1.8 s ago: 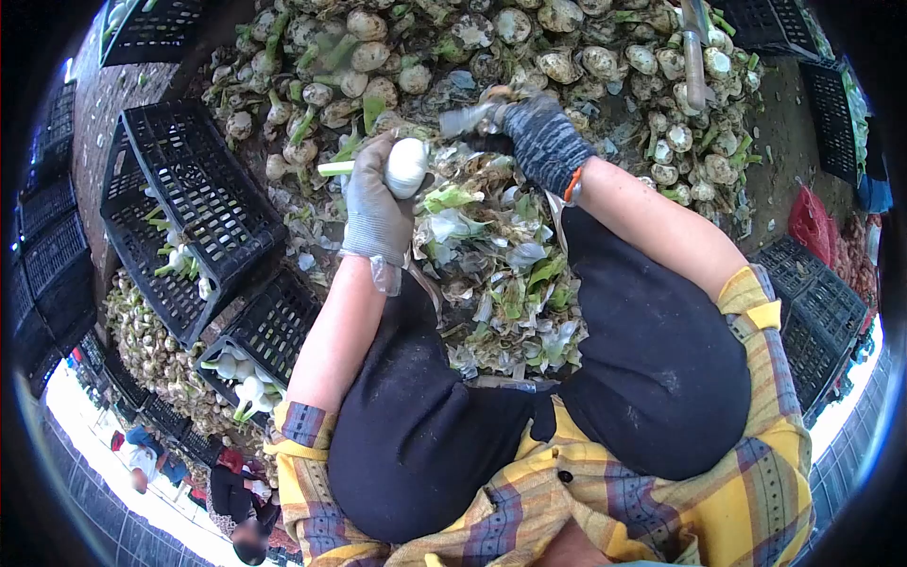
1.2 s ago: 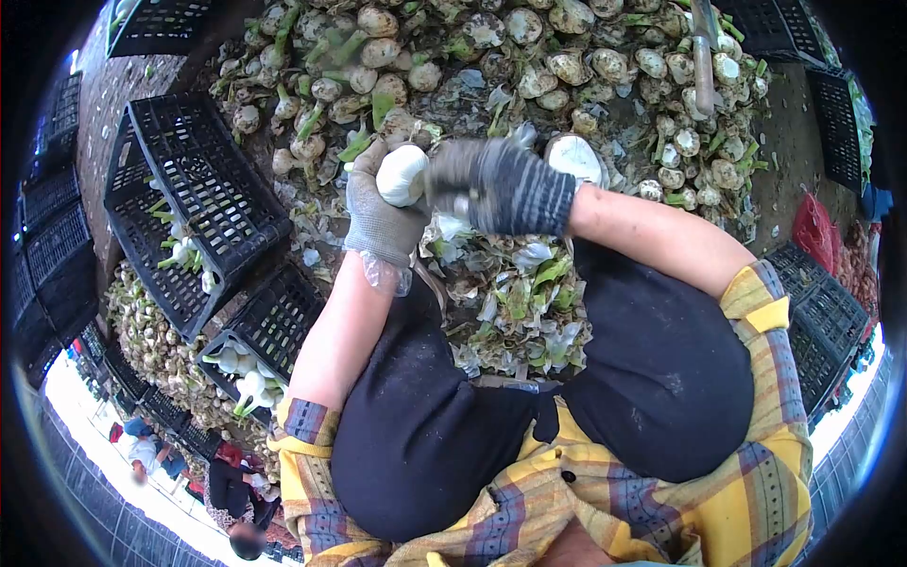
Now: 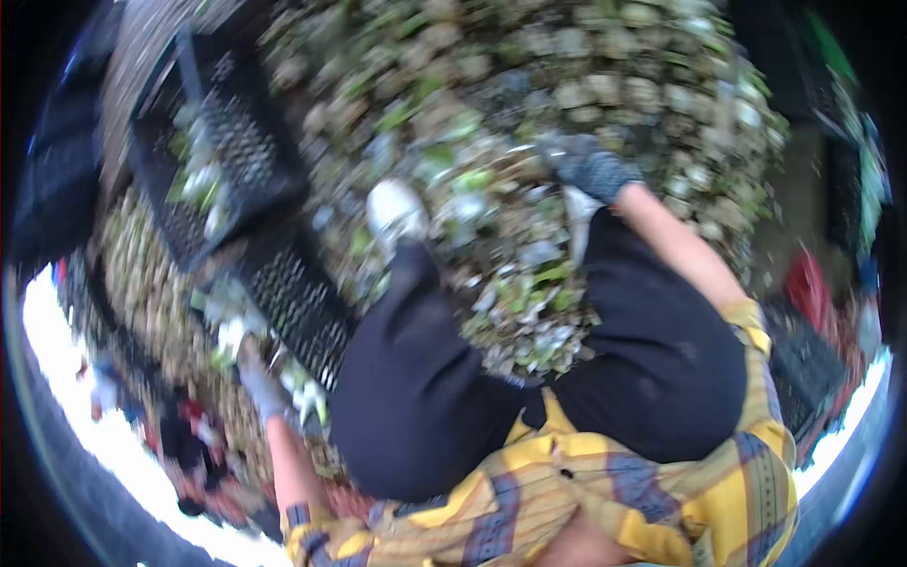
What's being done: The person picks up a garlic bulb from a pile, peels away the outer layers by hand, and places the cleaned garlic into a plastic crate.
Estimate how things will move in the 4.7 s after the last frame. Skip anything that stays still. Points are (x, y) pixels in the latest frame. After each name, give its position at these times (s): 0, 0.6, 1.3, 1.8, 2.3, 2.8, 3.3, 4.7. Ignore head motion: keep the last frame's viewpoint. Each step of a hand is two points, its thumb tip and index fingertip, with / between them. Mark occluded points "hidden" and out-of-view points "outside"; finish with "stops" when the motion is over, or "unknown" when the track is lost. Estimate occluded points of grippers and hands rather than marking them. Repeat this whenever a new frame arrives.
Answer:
garlic bulb with green stem: hidden (643, 92) (491, 124) (502, 130) (496, 136) (505, 135) (502, 123) (482, 139)
left hand: (247, 338)/(251, 330) (533, 112)/(532, 104) (478, 86)/(475, 75) (501, 98)/(493, 84) (472, 90)/(491, 93) (494, 107)/(496, 107) (486, 96)/(511, 112) (465, 98)/(476, 102)
right hand: (553, 159)/(546, 151) (640, 99)/(652, 75) (510, 120)/(500, 109) (522, 119)/(519, 143) (527, 122)/(519, 133) (527, 120)/(528, 117) (534, 112)/(521, 99) (512, 127)/(516, 111)

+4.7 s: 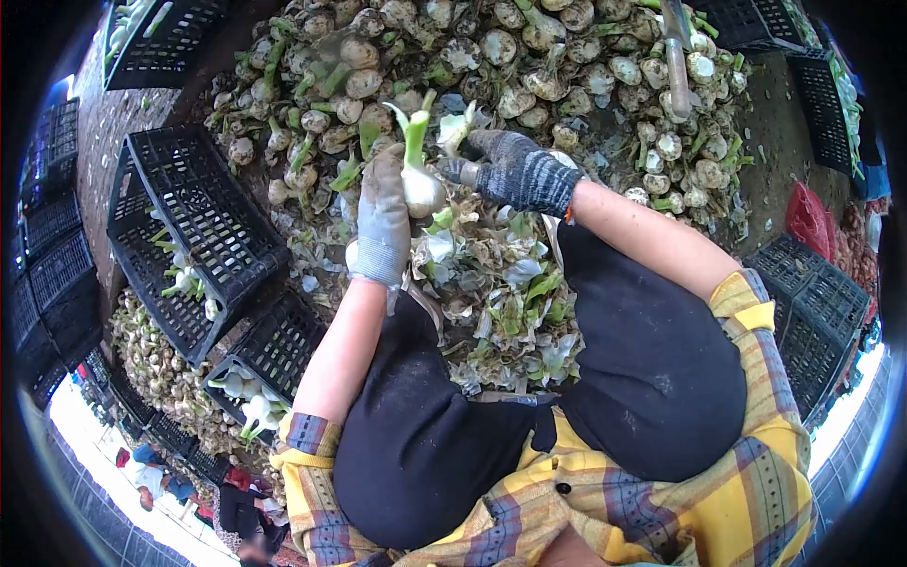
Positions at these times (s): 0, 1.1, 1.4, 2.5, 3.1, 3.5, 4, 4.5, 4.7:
garlic bulb with green stem: (421, 190) (439, 188) (438, 176) (443, 196) (442, 198) (443, 196) (425, 195) (440, 209) (428, 205)
left hand: (388, 158)/(407, 151) (442, 170)/(424, 155) (411, 158)/(441, 163) (438, 198)/(441, 165) (437, 191)/(427, 162) (435, 192)/(429, 155) (412, 167)/(409, 156) (444, 187)/(427, 165) (423, 176)/(411, 162)
right hand: (445, 171)/(451, 147) (459, 166)/(456, 163) (464, 154)/(458, 150) (459, 168)/(456, 162) (455, 143)/(451, 147) (465, 168)/(460, 153) (498, 121)/(487, 127) (466, 188)/(449, 158) (476, 166)/(466, 134)

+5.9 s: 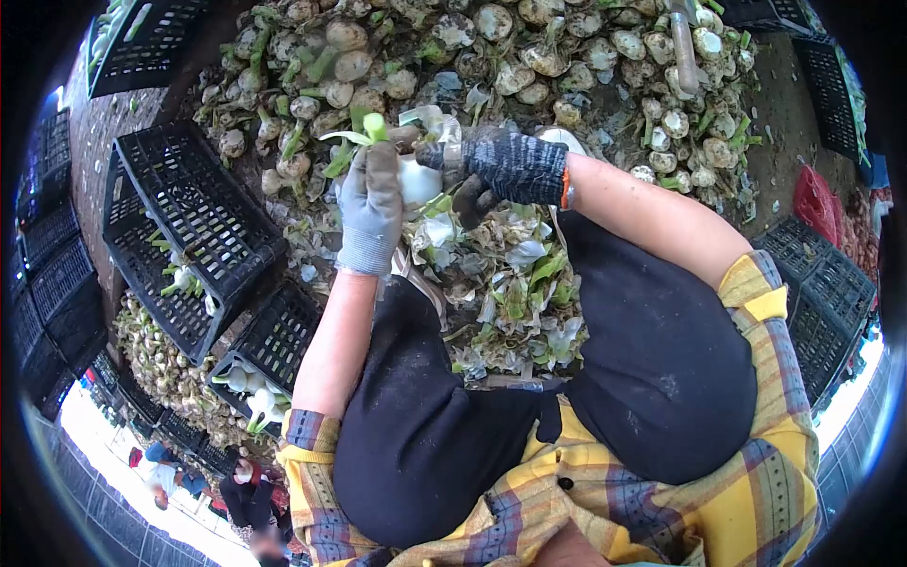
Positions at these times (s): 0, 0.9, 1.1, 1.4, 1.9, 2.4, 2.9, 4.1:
garlic bulb with green stem: (417, 179) (422, 177) (421, 163) (419, 156) (419, 162) (417, 178) (424, 180) (414, 186)
left hand: (383, 151)/(403, 139) (401, 145)/(407, 141) (399, 139)/(399, 124) (387, 137)/(399, 130) (391, 140)/(401, 136) (390, 143)/(405, 131) (391, 140)/(412, 130) (379, 148)/(394, 136)
right hand: (434, 176)/(412, 173) (456, 155)/(452, 144) (452, 141)/(450, 131) (468, 119)/(467, 105) (452, 143)/(451, 123) (440, 164)/(434, 146) (425, 171)/(433, 168) (436, 170)/(439, 176)

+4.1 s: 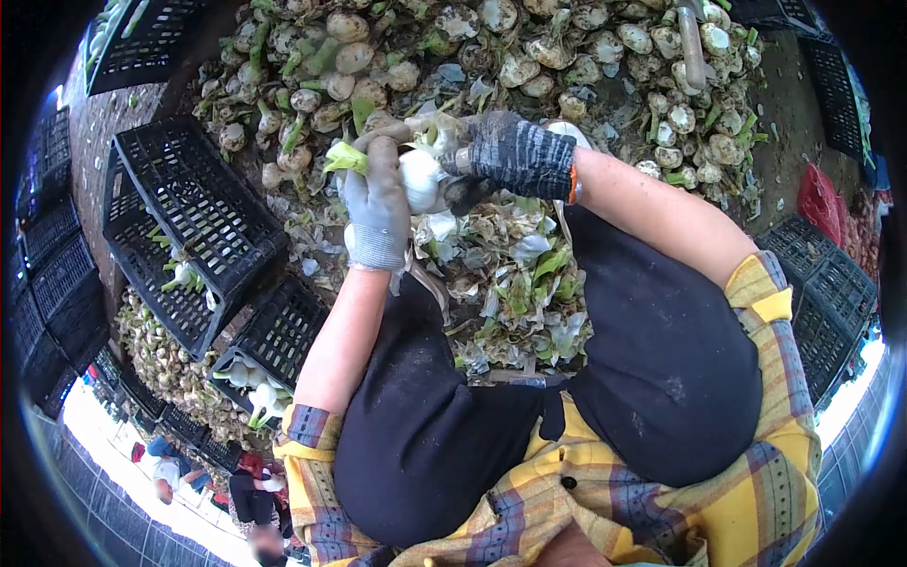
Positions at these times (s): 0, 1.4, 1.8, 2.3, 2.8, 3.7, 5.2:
garlic bulb with green stem: (417, 180) (380, 171) (406, 180) (280, 414) (267, 437) hidden hidden
garlic bulb with green stem: hidden hidden hidden hidden hidden outside (437, 402)
left hand: (381, 140)/(397, 129) (336, 155)/(366, 139) (365, 158)/(389, 151) (269, 408)/(273, 397) (276, 450)/(277, 433) (285, 461)/(319, 384) (398, 423)/(391, 363)
right hand: (439, 163)/(442, 169) (468, 245)/(472, 233) (442, 224)/(426, 217) (509, 182)/(499, 170) (651, 121)/(621, 97) outside (468, 399)/(452, 369)

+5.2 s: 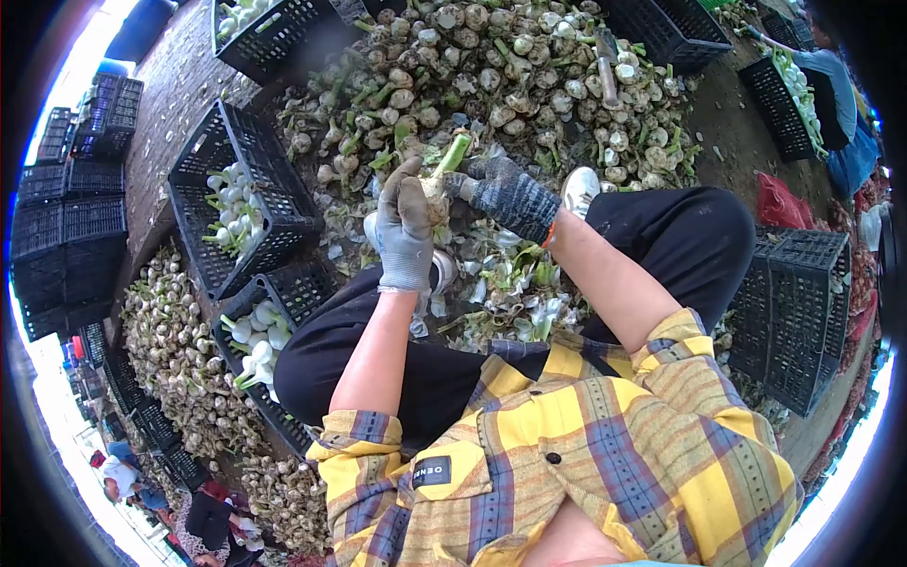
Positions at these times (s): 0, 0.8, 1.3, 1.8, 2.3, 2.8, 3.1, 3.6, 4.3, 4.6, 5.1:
left hand: (410, 182)/(412, 166) (436, 183)/(418, 163) (424, 175)/(441, 175) (422, 172)/(441, 175) (431, 179)/(443, 174) (445, 175)/(438, 170) (403, 171)/(429, 173) (393, 172)/(429, 172) (389, 170)/(413, 163) (412, 172)/(425, 167) (414, 174)/(417, 161)
right hand: (451, 181)/(444, 187) (461, 182)/(458, 185) (462, 175)/(460, 179) (474, 163)/(463, 171) (479, 175)/(467, 176) (471, 189)/(465, 178) (476, 180)/(463, 183) (518, 155)/(499, 150) (477, 197)/(484, 172) (460, 193)/(448, 194) (468, 192)/(456, 201)

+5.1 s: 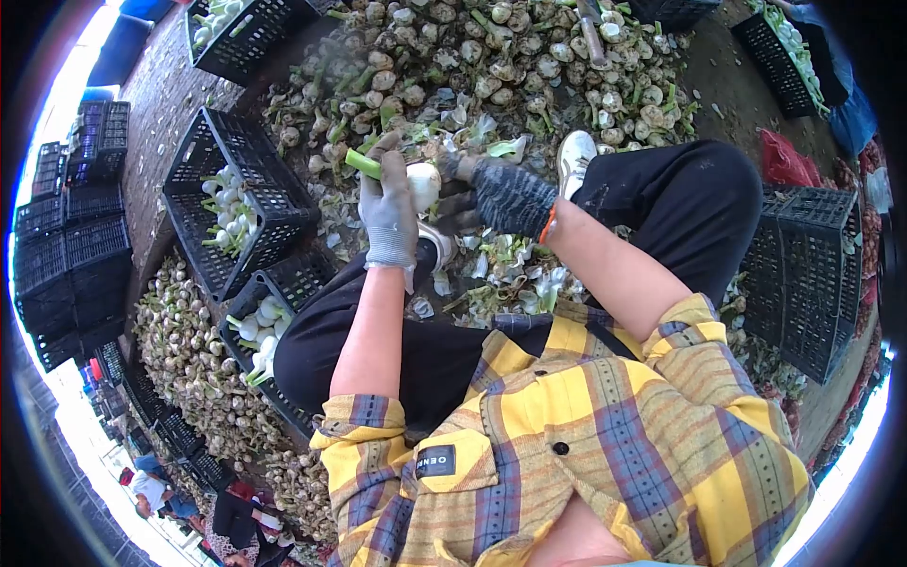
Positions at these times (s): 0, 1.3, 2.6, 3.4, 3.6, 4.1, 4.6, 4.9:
garlic bulb with green stem: (419, 186) (397, 187) (257, 397) hidden hidden hidden hidden hidden
heap of garlic peels: (513, 259) (513, 259) (513, 259) (470, 205) (445, 187) (469, 235) (530, 283) (522, 240)
left hand: (389, 151)/(392, 138) (371, 160)/(367, 142) (239, 392)/(232, 384) (256, 163)/(265, 142) (267, 160)/(285, 138) (260, 171)/(286, 141) (285, 151)/(317, 124) (322, 133)/(359, 112)
right hand: (447, 163)/(436, 174) (471, 149)/(467, 153) (467, 189)/(463, 191) (447, 174)/(463, 133) (416, 140)/(430, 103) (465, 228)/(456, 205) (548, 266)/(547, 248) (487, 216)/(481, 193)

